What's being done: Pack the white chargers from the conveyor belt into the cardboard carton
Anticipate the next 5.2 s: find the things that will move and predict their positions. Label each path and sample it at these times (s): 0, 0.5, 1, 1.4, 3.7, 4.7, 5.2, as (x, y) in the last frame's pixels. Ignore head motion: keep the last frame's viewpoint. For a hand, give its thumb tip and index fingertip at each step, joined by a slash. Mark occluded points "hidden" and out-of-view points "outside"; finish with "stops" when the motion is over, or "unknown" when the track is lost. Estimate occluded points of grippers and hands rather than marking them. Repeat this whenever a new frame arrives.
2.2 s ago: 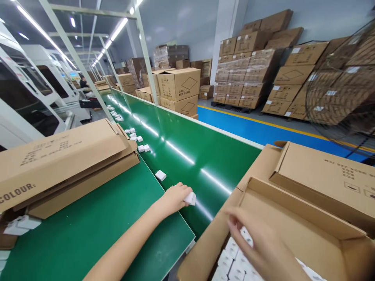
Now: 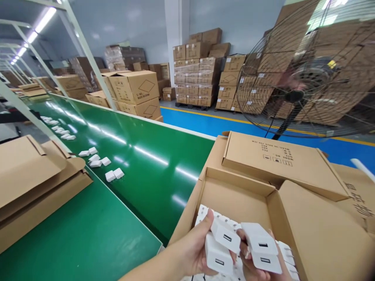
pair of white chargers: (221, 245) (221, 251) (215, 226) (260, 223) hidden hidden hidden
pair of white chargers: hidden hidden (277, 233) (278, 234) (263, 227) (263, 227) hidden
pair of white chargers: (114, 175) (114, 175) (114, 175) (114, 175) (173, 203) outside (270, 230)
left hand: (207, 207)/(231, 244) (205, 208)/(233, 245) (217, 206)/(221, 222) (272, 226)/(258, 221) (168, 208)/(170, 196) (229, 272)/(235, 246) (239, 224)/(239, 220)

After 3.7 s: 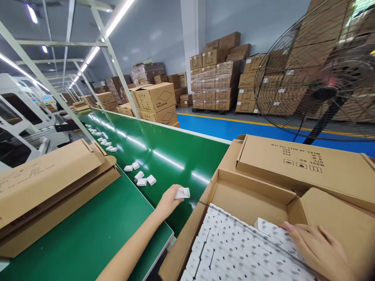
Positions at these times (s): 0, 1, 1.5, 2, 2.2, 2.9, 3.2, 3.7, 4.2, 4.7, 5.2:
pair of white chargers: (182, 193) (227, 227) (269, 222) hidden hidden hidden hidden hidden hidden hidden hidden
pair of white chargers: (141, 179) (141, 179) (141, 179) (141, 179) (154, 193) (143, 193) (136, 192) (117, 190) (134, 201) (143, 204) (170, 185)
pair of white chargers: (151, 180) (151, 180) (151, 180) (151, 180) (151, 180) (142, 174) (135, 181) (168, 188) (148, 202) (152, 203) (185, 185)
left hand: (181, 203)/(183, 193) (231, 259)/(235, 234) (250, 226)/(252, 224) (181, 194)/(188, 195) (159, 205)/(165, 200) (173, 206)/(170, 193) (176, 209)/(180, 199) (183, 209)/(180, 193) (192, 250)/(188, 225) (194, 254)/(191, 226) (203, 224)/(202, 198)
right hand: (289, 233)/(278, 233) (287, 235)/(283, 238) (285, 230)/(279, 235) (278, 226)/(274, 222) (188, 202)/(189, 203) (164, 181)/(171, 181) (158, 190)/(162, 187) (206, 200)/(205, 189) (204, 252)/(198, 226) (208, 252)/(200, 228) (224, 217)/(215, 205)

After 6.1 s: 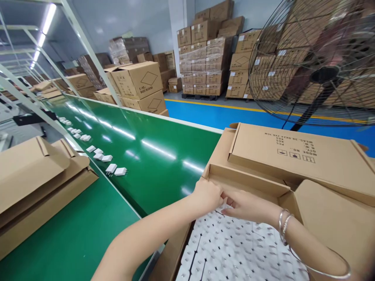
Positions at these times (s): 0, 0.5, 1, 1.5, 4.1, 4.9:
white charger: hidden hidden (170, 229) (196, 273) hidden hidden
pair of white chargers: (116, 170) (116, 170) (116, 170) (116, 170) (144, 195) (226, 270)
left hand: (221, 199)/(217, 196) (222, 201)/(222, 204) (165, 233)/(168, 224) (190, 261)/(201, 246) (149, 201)/(146, 198) outside/(236, 257)
right hand: (226, 213)/(221, 206) (227, 201)/(225, 213) (229, 197)/(226, 208) (207, 207)/(201, 202) (279, 215)/(266, 208) (270, 210)/(264, 214)

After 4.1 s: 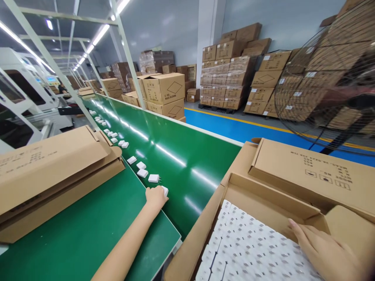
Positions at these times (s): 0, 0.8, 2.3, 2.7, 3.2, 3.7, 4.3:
pair of white chargers: (164, 190) (258, 265) (296, 234) hidden hidden hidden hidden
pair of white chargers: (132, 160) (132, 160) (132, 160) (132, 160) (162, 182) (151, 181) (168, 190)
pair of white chargers: (154, 178) (154, 178) (154, 178) (154, 178) (178, 201) (166, 195) (217, 229)
left hand: (167, 197)/(163, 194) outside/(263, 261) (285, 220)/(287, 222) (164, 201)/(174, 195) (164, 188)/(163, 187) (148, 184)/(150, 175) (174, 195)/(171, 192)
right hand: (304, 239)/(288, 229) (294, 230)/(286, 235) (326, 230)/(305, 224) (254, 214)/(249, 213) (180, 208)/(182, 203) (168, 200)/(170, 196) (218, 250)/(215, 228)

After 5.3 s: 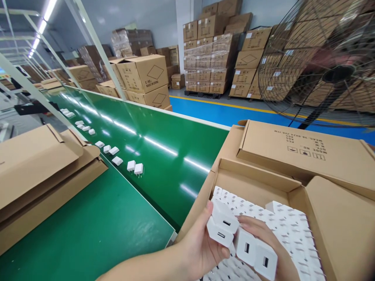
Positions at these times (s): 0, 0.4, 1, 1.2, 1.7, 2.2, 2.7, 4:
pair of white chargers: (222, 223) (224, 224) (240, 193) (245, 181) (249, 195) hidden hidden hidden
pair of white chargers: (256, 253) (257, 254) (260, 191) (261, 195) hidden hidden hidden hidden
pair of white chargers: (131, 165) (131, 165) (131, 165) (131, 165) (131, 165) (131, 165) (147, 184) (156, 180)
left hand: (209, 199)/(233, 221) (211, 200)/(234, 221) (246, 188)/(242, 193) (252, 191)/(243, 182) (245, 191)/(248, 196) (206, 173)/(215, 170) (159, 182)/(157, 180) (167, 185)/(165, 181)
right hand: (242, 253)/(240, 229) (243, 254)/(240, 230) (253, 202)/(248, 194) (263, 207)/(254, 194) unknown

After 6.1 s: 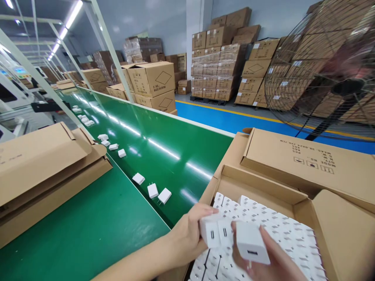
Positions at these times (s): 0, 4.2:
white charger: (165, 195) (275, 198)
white charger: (152, 190) (331, 205)
left hand: (216, 236)/(214, 211) (270, 214)/(267, 190)

